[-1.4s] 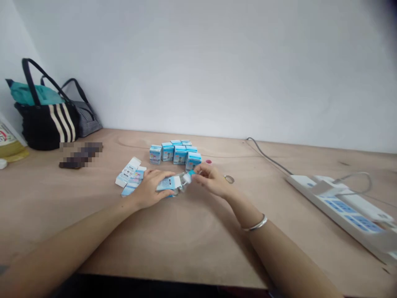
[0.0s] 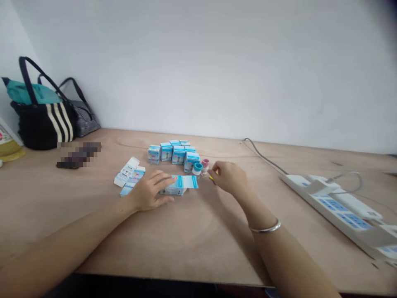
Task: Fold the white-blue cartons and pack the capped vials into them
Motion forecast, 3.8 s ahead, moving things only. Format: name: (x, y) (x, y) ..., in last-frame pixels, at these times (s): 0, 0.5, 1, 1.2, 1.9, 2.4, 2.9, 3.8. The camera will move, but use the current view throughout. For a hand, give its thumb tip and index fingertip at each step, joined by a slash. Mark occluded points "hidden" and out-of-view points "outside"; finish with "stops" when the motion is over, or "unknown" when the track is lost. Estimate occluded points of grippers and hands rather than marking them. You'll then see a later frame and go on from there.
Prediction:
white-blue carton: (177, 185) (170, 187) (173, 194) (174, 189) (156, 182) (131, 183) stops
white-blue carton: (154, 154) (154, 154) (154, 154) (154, 154) (154, 154) (154, 154) (154, 156) (176, 186)
left hand: (171, 195)/(175, 180) (158, 177)/(164, 173) (169, 207)/(175, 199) (168, 195)/(175, 192) (150, 172)/(153, 167) (129, 167)/(124, 162) (156, 158)/(154, 149) (175, 195)/(166, 177)
right hand: (208, 169)/(213, 176) (173, 194)/(169, 180) (176, 205)/(173, 203) (182, 196)/(173, 192) (181, 184)/(183, 172) (178, 195)/(176, 187) (176, 201)/(173, 193) (181, 170)/(179, 168)

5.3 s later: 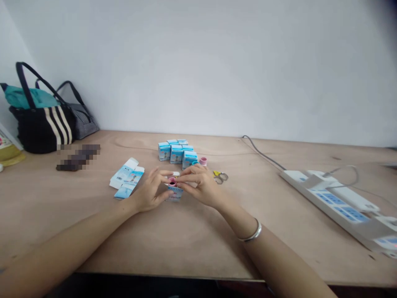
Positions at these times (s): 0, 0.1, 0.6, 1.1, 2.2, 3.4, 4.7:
white-blue carton: (175, 189) (176, 189) (169, 195) (167, 195) (163, 192) (173, 187) (156, 175)
pink-capped vial: (173, 181) (173, 182) (189, 181) (204, 179) (205, 171) stops
key ring with yellow tab: hidden hidden hidden (211, 191) (216, 175) (219, 177) (219, 177)
left hand: (171, 192)/(172, 183) (171, 191)/(171, 183) (171, 194)/(170, 192) (170, 194)/(169, 192) (162, 196)/(165, 177) (157, 182)/(166, 175) (147, 169)/(150, 164)
right hand: (178, 183)/(173, 180) (179, 184)/(174, 181) (177, 195)/(179, 198) (207, 172)/(211, 175) (219, 181)/(225, 183) (178, 194)/(178, 186) (183, 181)/(183, 170)

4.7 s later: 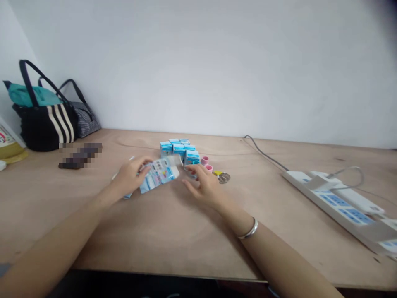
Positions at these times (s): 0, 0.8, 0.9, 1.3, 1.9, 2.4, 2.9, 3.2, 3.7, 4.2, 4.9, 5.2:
white-blue carton: (159, 174) (128, 173) stops
white-blue carton: (192, 157) (192, 157) (192, 157) (188, 162) (171, 180) (177, 190) (176, 194) (174, 190) (170, 191) (173, 192) (165, 186) (166, 187)
green-capped vial: hidden hidden hidden hidden hidden hidden (177, 187) (181, 183) hidden hidden (195, 180) (194, 172)
left hand: (149, 168)/(152, 163) (178, 165)/(188, 151) (182, 163)/(196, 148) (178, 160)/(191, 153) (159, 184)/(177, 167) (173, 196)/(168, 172) (173, 202)/(175, 174) (171, 197)/(174, 170) (170, 195)/(178, 178) (170, 199)/(178, 179) (162, 192)/(170, 175) (163, 194)/(170, 176)
right hand: (185, 181)/(185, 170) (179, 192)/(175, 190) (179, 192)/(175, 190) (179, 193)/(175, 191) (180, 193)/(179, 183) (176, 188)/(176, 179) (182, 184)/(180, 181) (184, 186)/(183, 182) (183, 192)/(183, 196) (186, 189)/(188, 192) (200, 175)/(201, 177) (200, 171)/(199, 170)

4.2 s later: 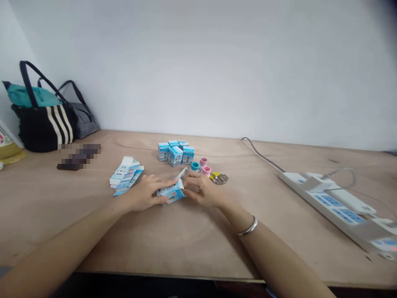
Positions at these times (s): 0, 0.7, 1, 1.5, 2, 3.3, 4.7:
white-blue carton: (172, 192) (165, 187) (166, 188) (166, 188) (167, 189) (173, 186) (175, 187)
green-capped vial: hidden (193, 180) (192, 172) (194, 169) stops
key ring with yellow tab: hidden (185, 187) (185, 187) (185, 188) (195, 196) (217, 178) (217, 178)
left hand: (169, 199)/(177, 180) (161, 192)/(169, 176) (162, 195)/(169, 177) (162, 196)/(170, 177) (162, 194)/(171, 177) (169, 193)/(169, 179) (164, 189)/(174, 185)
right hand: (185, 189)/(186, 192) (198, 176)/(199, 178) (198, 172)/(197, 171) (189, 189)/(191, 189) (198, 199)/(207, 197) (173, 192)/(170, 179) (184, 191)/(176, 188)

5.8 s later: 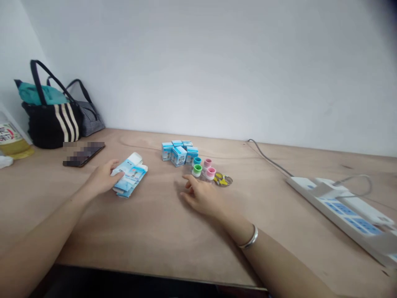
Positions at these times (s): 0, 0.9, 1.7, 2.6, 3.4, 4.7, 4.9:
white-blue carton: (179, 156) (181, 156) (177, 184) (179, 190) (171, 193) (167, 184) (173, 187)
left hand: (124, 170)/(120, 160) (183, 157)/(176, 148) (175, 189)/(176, 170) (178, 197)/(176, 171) (177, 198)/(179, 180) (168, 190)/(173, 176) (171, 195)/(175, 182)
right hand: (184, 193)/(183, 179) (184, 190)/(192, 183) (180, 189)/(180, 169) (180, 179)/(180, 181) (181, 196)/(184, 202) (185, 195)/(191, 194) (189, 208)/(191, 209)

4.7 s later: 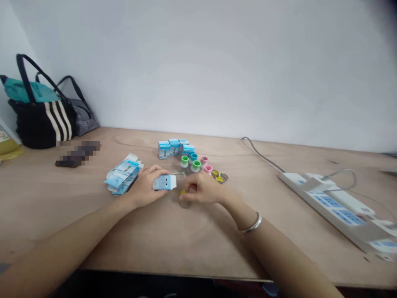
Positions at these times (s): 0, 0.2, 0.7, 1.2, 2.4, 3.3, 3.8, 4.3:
white-blue carton: (164, 182) (170, 185) (171, 187) (174, 184) stops
key ring with yellow tab: (184, 198) (183, 196) (217, 176) stops
left hand: (166, 188)/(170, 175) (169, 193)/(172, 180) (155, 191)/(170, 175) (161, 188)/(171, 174) (165, 177)/(168, 173) (171, 194)/(170, 170) (171, 182)/(168, 174) (161, 181)/(172, 169)
right hand: (183, 193)/(188, 192) (187, 206)/(189, 206) (219, 179)/(226, 184) (208, 162)/(214, 169) (180, 187)/(178, 176) (180, 193)/(180, 180) (173, 198)/(173, 174) (176, 192)/(176, 176)

